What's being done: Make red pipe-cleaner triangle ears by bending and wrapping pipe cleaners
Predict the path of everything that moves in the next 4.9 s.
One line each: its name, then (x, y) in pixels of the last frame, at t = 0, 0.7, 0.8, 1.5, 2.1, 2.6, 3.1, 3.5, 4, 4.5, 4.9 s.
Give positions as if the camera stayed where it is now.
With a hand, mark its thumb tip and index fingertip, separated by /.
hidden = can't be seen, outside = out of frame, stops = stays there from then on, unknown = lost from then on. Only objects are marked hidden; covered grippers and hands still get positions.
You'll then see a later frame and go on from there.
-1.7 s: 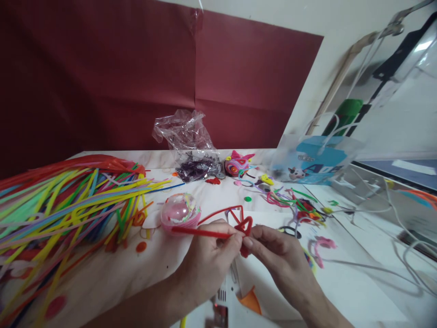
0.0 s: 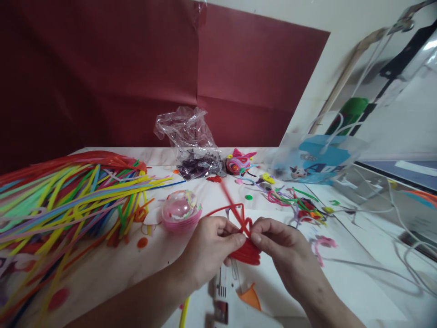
left hand: (247, 237)/(245, 240) (245, 244)/(243, 248) (245, 242)/(242, 247) (243, 242)/(242, 247) (242, 236)/(243, 243) (245, 236)/(247, 243) (245, 236)/(243, 245) (243, 229)/(239, 238) (247, 235)/(244, 245) stops
right hand: (251, 234)/(253, 239) (247, 247)/(248, 248) (247, 247)/(251, 253) (247, 238)/(251, 250) (246, 235)/(253, 256) (245, 236)/(255, 260) (246, 237)/(256, 260) (252, 235)/(252, 247) (249, 238)/(255, 257) (250, 244)/(258, 257) (252, 243)/(256, 258)

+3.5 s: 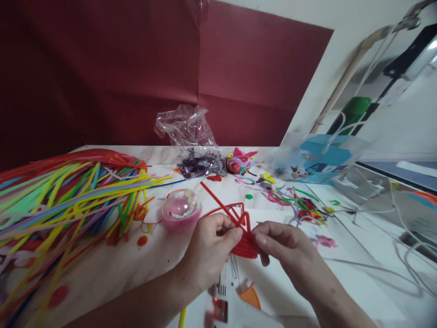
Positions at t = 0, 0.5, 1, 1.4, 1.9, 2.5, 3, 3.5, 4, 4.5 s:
red pipe-cleaner wrapped triangle ear: (246, 243) (250, 250) (251, 255) (251, 252) (248, 247) (242, 233) (243, 236) (248, 233) (245, 241) (246, 245)
left hand: (244, 228)/(239, 237) (247, 234)/(244, 244) (250, 238)/(247, 246) (249, 236)/(248, 243) (243, 226)/(237, 230) (235, 219)/(231, 221) (242, 226)/(242, 229) (246, 230)/(251, 230) (244, 219)/(242, 222) (249, 222)/(248, 237)
right hand: (253, 234)/(253, 246) (250, 237)/(256, 256) (251, 243)/(259, 256) (253, 242)/(257, 257) (249, 239)/(257, 253) (251, 228)/(252, 235) (247, 231)/(253, 235) (245, 230)/(243, 236) (250, 230)/(250, 243) (250, 234)/(254, 250)

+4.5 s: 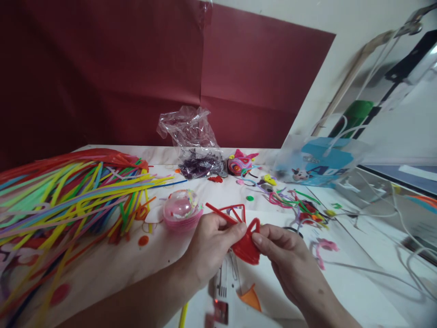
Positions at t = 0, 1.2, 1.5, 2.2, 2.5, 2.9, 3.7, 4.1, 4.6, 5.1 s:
left hand: (250, 223)/(249, 239) (246, 228)/(253, 251) (248, 228)/(249, 231) (257, 239)/(250, 229) (248, 231)/(247, 234) (246, 235)/(244, 240) (246, 237)/(246, 247) (246, 234)/(244, 244) (276, 236)/(252, 241) (266, 240)/(247, 246)
right hand: (252, 236)/(256, 251) (248, 235)/(248, 244) (249, 235)/(251, 247) (250, 236)/(253, 243) (256, 229)/(259, 233) (254, 234)/(252, 240) (255, 240)/(251, 247) (255, 251)/(243, 247) (255, 231)/(253, 245) (249, 235)/(248, 251)

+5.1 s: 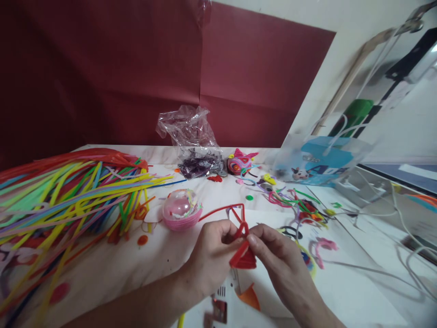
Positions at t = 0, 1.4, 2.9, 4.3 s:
red pipe-cleaner wrapped triangle ear: (244, 252) (247, 259) (253, 258) (253, 257)
left hand: (264, 239)/(245, 246) (271, 249)/(249, 252) (260, 244)/(251, 244) (250, 233)/(249, 244)
right hand: (247, 235)/(247, 250) (249, 248)/(251, 258) (250, 239)/(263, 264) (253, 238)/(259, 258)

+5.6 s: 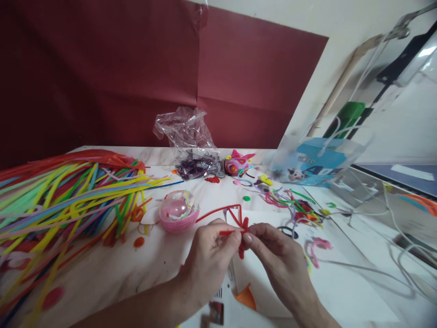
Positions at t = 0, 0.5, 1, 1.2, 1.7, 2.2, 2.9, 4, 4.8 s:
red pipe-cleaner wrapped triangle ear: (242, 241) (244, 248) (237, 246) (245, 235) (243, 250) (248, 256) (247, 256) (251, 257) (247, 251)
left hand: (241, 230)/(245, 254) (243, 230)/(255, 255) (239, 224)/(245, 237) (240, 233)/(250, 237) (244, 235)/(246, 240) (244, 238)/(243, 246) (240, 238)/(239, 243) (241, 242)/(249, 246) (252, 235)/(238, 238)

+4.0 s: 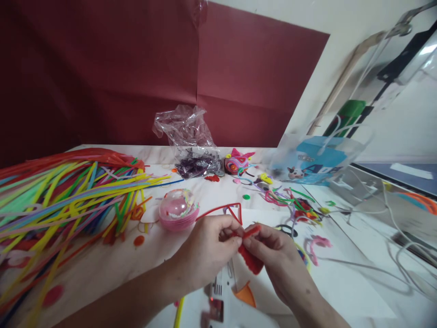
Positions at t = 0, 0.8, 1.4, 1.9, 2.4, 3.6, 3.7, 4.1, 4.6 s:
red pipe-cleaner wrapped triangle ear: (251, 255) (246, 249) (252, 246) (245, 245) (250, 256) (253, 253) (249, 245) (251, 250) (258, 259)
left hand: (241, 241)/(248, 244) (251, 233)/(238, 236) (251, 239)/(249, 241) (245, 235)/(242, 240) (246, 236)/(244, 238) (246, 242)/(241, 242) (243, 237)/(237, 238) (246, 232)/(239, 241) (248, 248)/(248, 248)
right hand: (241, 237)/(245, 247) (247, 237)/(245, 249) (250, 234)/(248, 238) (244, 234)/(243, 242) (248, 236)/(249, 251) (251, 229)/(241, 256) (251, 231)/(239, 246) (246, 235)/(246, 249) (251, 240)/(253, 254)

